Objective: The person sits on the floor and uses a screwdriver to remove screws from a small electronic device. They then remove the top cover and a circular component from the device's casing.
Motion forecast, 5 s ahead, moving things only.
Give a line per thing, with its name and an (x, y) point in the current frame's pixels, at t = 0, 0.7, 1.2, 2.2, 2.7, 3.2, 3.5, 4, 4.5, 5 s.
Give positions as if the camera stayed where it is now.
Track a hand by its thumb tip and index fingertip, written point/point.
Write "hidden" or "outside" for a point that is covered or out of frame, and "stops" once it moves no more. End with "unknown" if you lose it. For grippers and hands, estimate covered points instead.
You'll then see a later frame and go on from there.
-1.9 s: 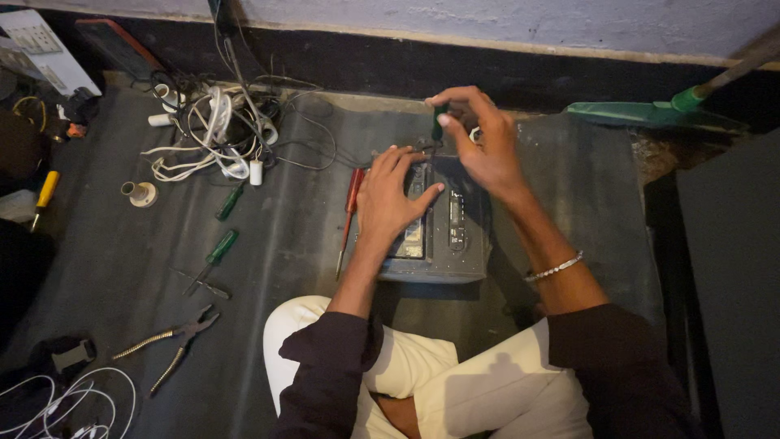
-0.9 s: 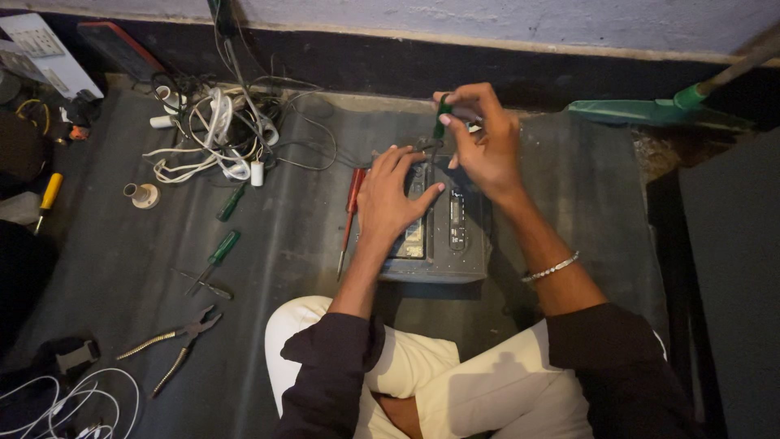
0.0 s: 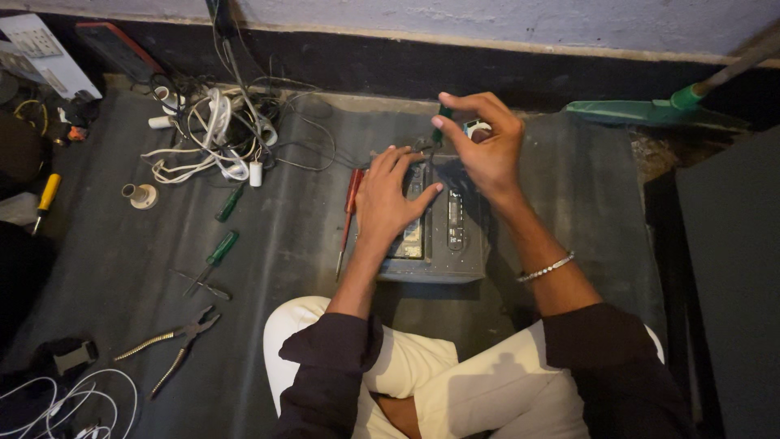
right hand: (437, 120)/(443, 98) (428, 131)/(438, 107) (437, 124)/(440, 108) (444, 117)/(455, 94) (448, 118)/(444, 100) (436, 119)/(453, 107) (447, 112)/(459, 103) (453, 116)/(440, 97) (438, 121)/(443, 98) (446, 118)/(436, 92)

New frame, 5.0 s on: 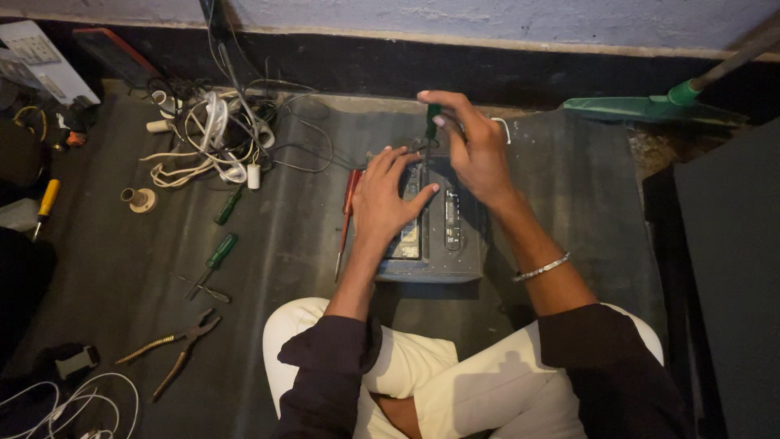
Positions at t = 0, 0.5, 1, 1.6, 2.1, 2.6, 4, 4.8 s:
right hand: (439, 118)/(428, 92) (427, 128)/(431, 103) (433, 123)/(429, 99) (437, 121)/(454, 87) (438, 124)/(440, 90) (428, 125)/(441, 106) (431, 125)/(429, 100) (429, 122)/(434, 100)

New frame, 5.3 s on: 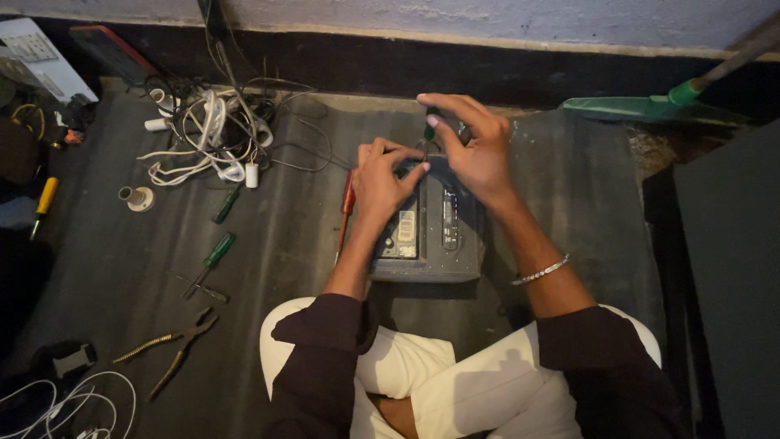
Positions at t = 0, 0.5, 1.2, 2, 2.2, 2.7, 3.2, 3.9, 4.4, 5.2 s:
green-handled screwdriver: (430, 132) (440, 124) (445, 127) (441, 142) (450, 157) (472, 170) (462, 182) (411, 209) (393, 215) (380, 225)
left hand: (429, 170)/(421, 157) (430, 168)/(424, 159) (390, 146)/(390, 144) (356, 204)/(350, 196) (363, 203)/(360, 188) (383, 205)/(370, 187) (383, 207)/(370, 190) (403, 202)/(420, 194) (387, 206)/(394, 206) (366, 210)/(381, 212)
right hand: (433, 120)/(425, 96) (448, 110)/(441, 86) (450, 110)/(446, 86) (445, 135)/(438, 116) (453, 158)/(447, 139) (469, 173)/(474, 150) (486, 202)/(462, 177) (414, 219)/(406, 219) (402, 225)/(401, 229) (391, 243)/(388, 251)

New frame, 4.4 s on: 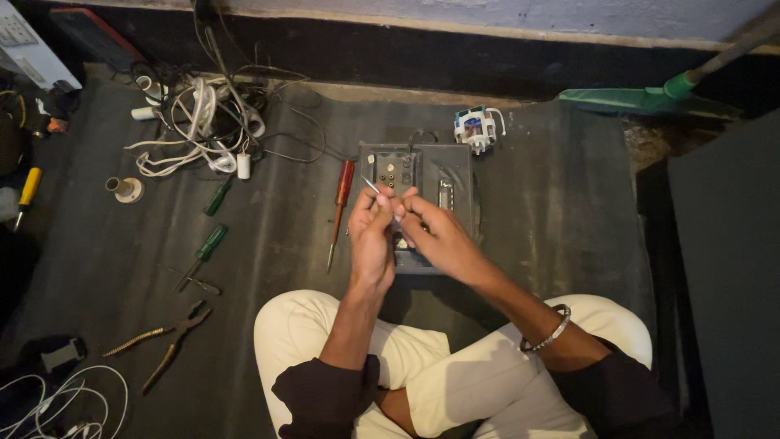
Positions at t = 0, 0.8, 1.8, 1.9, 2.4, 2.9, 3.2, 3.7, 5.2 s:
green-handled screwdriver: (390, 205) (377, 216) (429, 192) (426, 191) (424, 191) (416, 200) (414, 203) (414, 205) (463, 181)
left hand: (384, 196)/(391, 196) (362, 200)/(378, 202) (387, 197)/(396, 179) (395, 201)/(404, 188) (390, 213)/(406, 187) (396, 202)/(393, 190) (402, 205)/(398, 199) (403, 204)/(400, 189) (426, 220)/(378, 171)
right hand: (400, 216)/(398, 219) (388, 234)/(385, 242) (424, 198)/(432, 180) (425, 199)/(425, 182) (436, 199)/(420, 176) (428, 207)/(422, 194) (426, 210)/(420, 196) (433, 210)/(423, 202) (464, 187)/(458, 177)

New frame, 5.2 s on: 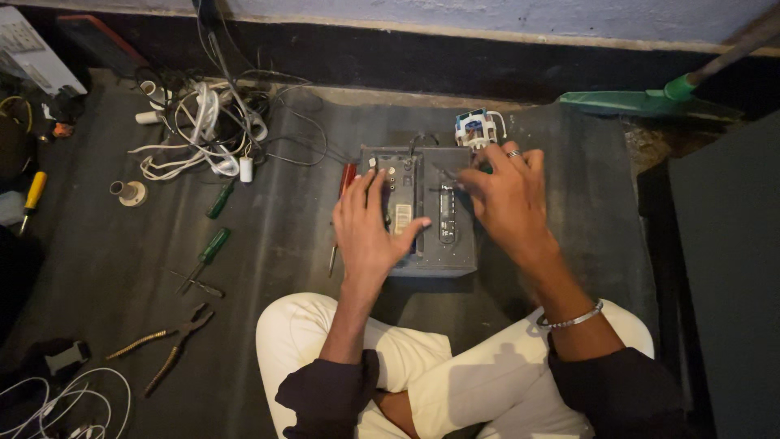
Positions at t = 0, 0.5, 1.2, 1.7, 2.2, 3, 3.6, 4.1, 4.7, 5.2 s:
green-handled screwdriver: (464, 182) (457, 188) (452, 194) (474, 175) (457, 177) (447, 185) (443, 186) (441, 186) (445, 182) (480, 155)
left hand: (427, 221)/(379, 172) (430, 224)/(379, 172) (427, 220)/(376, 169) (429, 228)/(368, 168) (423, 223)/(378, 166) (419, 224)/(374, 164) (420, 225)/(385, 167) (421, 228)/(400, 171) (422, 227)/(398, 170) (427, 221)/(405, 179)
right hand: (465, 188)/(459, 177) (463, 195)/(451, 183) (437, 198)/(441, 187) (467, 178)/(471, 167) (452, 180)/(458, 173) (437, 195)/(439, 177) (430, 200)/(423, 175) (429, 197)/(423, 175) (429, 193)/(423, 177) (470, 172)/(468, 155)

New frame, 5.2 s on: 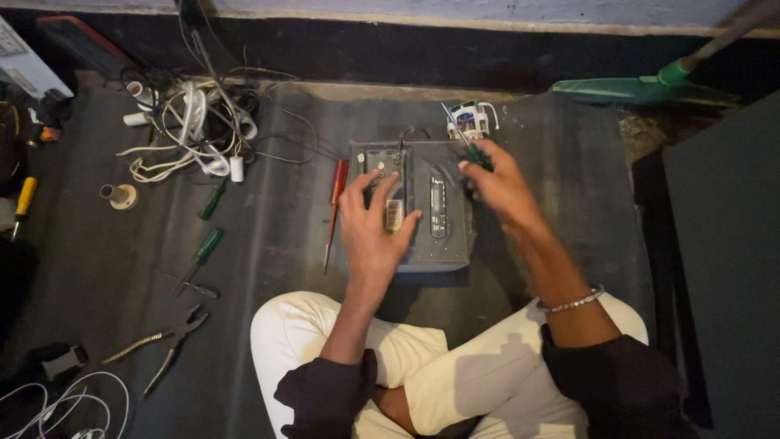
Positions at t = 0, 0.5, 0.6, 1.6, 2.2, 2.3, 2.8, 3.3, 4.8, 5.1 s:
green-handled screwdriver: (470, 149) (484, 152) (482, 155) (472, 160) (440, 181) (440, 180) (448, 177) (454, 171) (453, 166) (460, 163)
left hand: (418, 216)/(394, 175) (345, 195)/(342, 175) (344, 195)/(339, 176) (347, 190)/(348, 175) (364, 194)/(349, 175) (366, 194)/(350, 174) (373, 193)/(347, 170) (446, 243)/(426, 204) (439, 240)/(423, 245) (437, 243)/(431, 242)
right hand: (460, 166)/(458, 149) (466, 161)/(465, 163) (465, 164)/(467, 163) (455, 170)/(465, 161) (429, 206)/(452, 179) (429, 204)/(454, 176) (431, 198)/(456, 175) (440, 177)/(449, 181) (439, 177)/(434, 173) (441, 174)/(439, 166)

